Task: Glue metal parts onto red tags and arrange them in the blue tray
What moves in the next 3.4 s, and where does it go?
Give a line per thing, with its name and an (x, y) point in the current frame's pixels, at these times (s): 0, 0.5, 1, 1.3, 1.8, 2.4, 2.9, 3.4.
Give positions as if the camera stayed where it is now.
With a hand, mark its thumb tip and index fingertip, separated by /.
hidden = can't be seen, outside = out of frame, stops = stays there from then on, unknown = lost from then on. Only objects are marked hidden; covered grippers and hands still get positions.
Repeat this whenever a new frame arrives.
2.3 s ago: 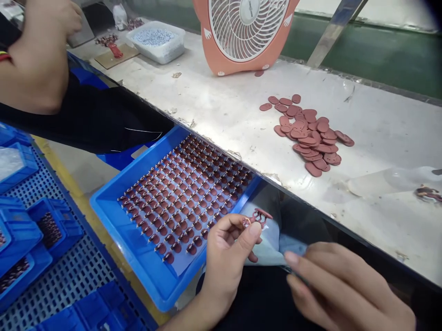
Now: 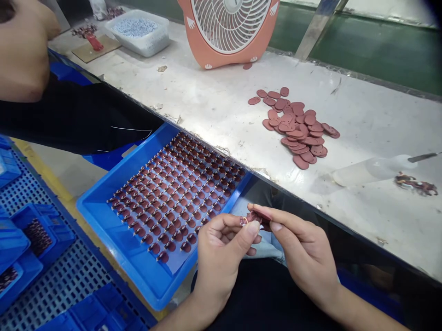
red oval tag with metal part: (256, 219) (254, 217) (164, 246) (173, 259) (177, 258) hidden hidden hidden
red oval tag: hidden hidden hidden hidden hidden hidden (311, 201) (319, 223)
clear glue bottle with needle tip: (366, 171) (366, 171) (366, 171) (366, 171) (366, 171) (366, 171) (407, 214) (380, 225)
left hand: (258, 222)/(248, 228) (257, 222)/(248, 227) (161, 250)/(159, 249) (168, 262)/(171, 262) (175, 257)/(175, 261) (275, 192)/(280, 172) (307, 198)/(310, 195) (317, 215)/(305, 222)
right hand: (271, 222)/(255, 210) (268, 219)/(253, 205) (286, 215)/(283, 194) (285, 224)/(284, 204) (291, 227)/(290, 206) (342, 178)/(379, 159) (366, 210)/(368, 197) (327, 229)/(339, 212)

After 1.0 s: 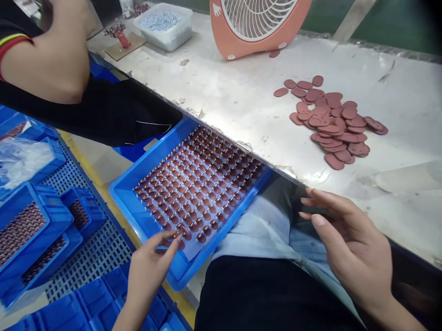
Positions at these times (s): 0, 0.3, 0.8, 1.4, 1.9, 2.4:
red oval tag with metal part: (183, 234) (189, 247) (193, 246) hidden hidden hidden
red oval tag: hidden hidden hidden hidden (349, 205) (361, 230)
clear glue bottle with needle tip: (413, 177) (413, 177) (413, 177) (413, 177) outside outside
left hand: (180, 237)/(178, 236) (185, 249)/(188, 249) (191, 245)/(191, 248) (303, 192)/(310, 171) (345, 201)/(347, 198) (361, 221)/(341, 227)
right hand: (315, 217)/(313, 195) (312, 227)/(313, 205) (319, 231)/(321, 208) (391, 182)/outside (428, 222)/(430, 206) (371, 238)/(388, 221)

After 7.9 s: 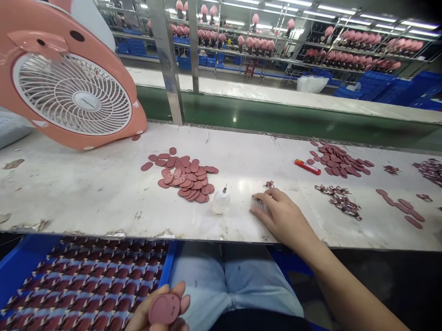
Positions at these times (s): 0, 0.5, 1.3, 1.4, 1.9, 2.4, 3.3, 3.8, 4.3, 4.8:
red oval tag: hidden hidden outside outside (193, 322) (195, 319) outside outside outside (188, 329)
small metal part: (260, 200) (264, 244) (201, 315) (198, 317) (199, 314) (199, 316) hidden hidden hidden outside
right hand: (255, 207)/(253, 200) (268, 251)/(257, 241) (206, 324)/(194, 323) (204, 323)/(191, 323) (206, 321)/(197, 327) (206, 318)/(198, 324) unknown

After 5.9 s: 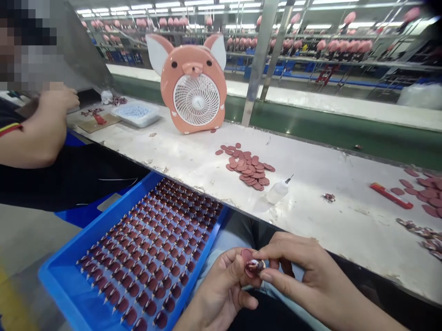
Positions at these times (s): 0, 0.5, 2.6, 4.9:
red oval tag: (249, 261) (250, 240) hidden hidden
small metal part: (256, 266) (240, 251) hidden hidden
left hand: (241, 255)/(255, 257) (249, 256)/(239, 253) unknown
right hand: (263, 269)/(253, 263) (256, 258)/(249, 255) (336, 113)/(335, 115) unknown

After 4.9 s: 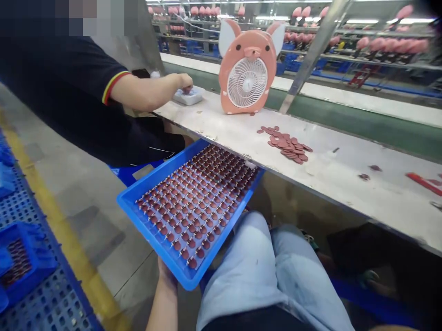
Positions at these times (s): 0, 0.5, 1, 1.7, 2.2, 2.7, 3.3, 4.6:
blue tray of finished tags: hidden (190, 209) (197, 202) stops

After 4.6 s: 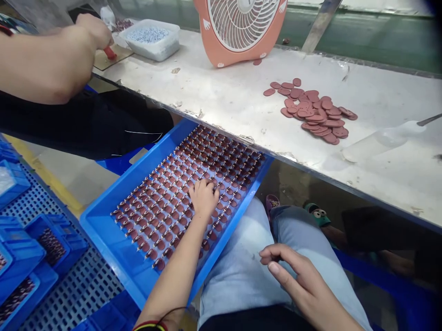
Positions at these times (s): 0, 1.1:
left hand: (218, 187)/(215, 188) (232, 169)/(226, 168)
right hand: (269, 262)/(261, 259) (275, 254)/(267, 254)

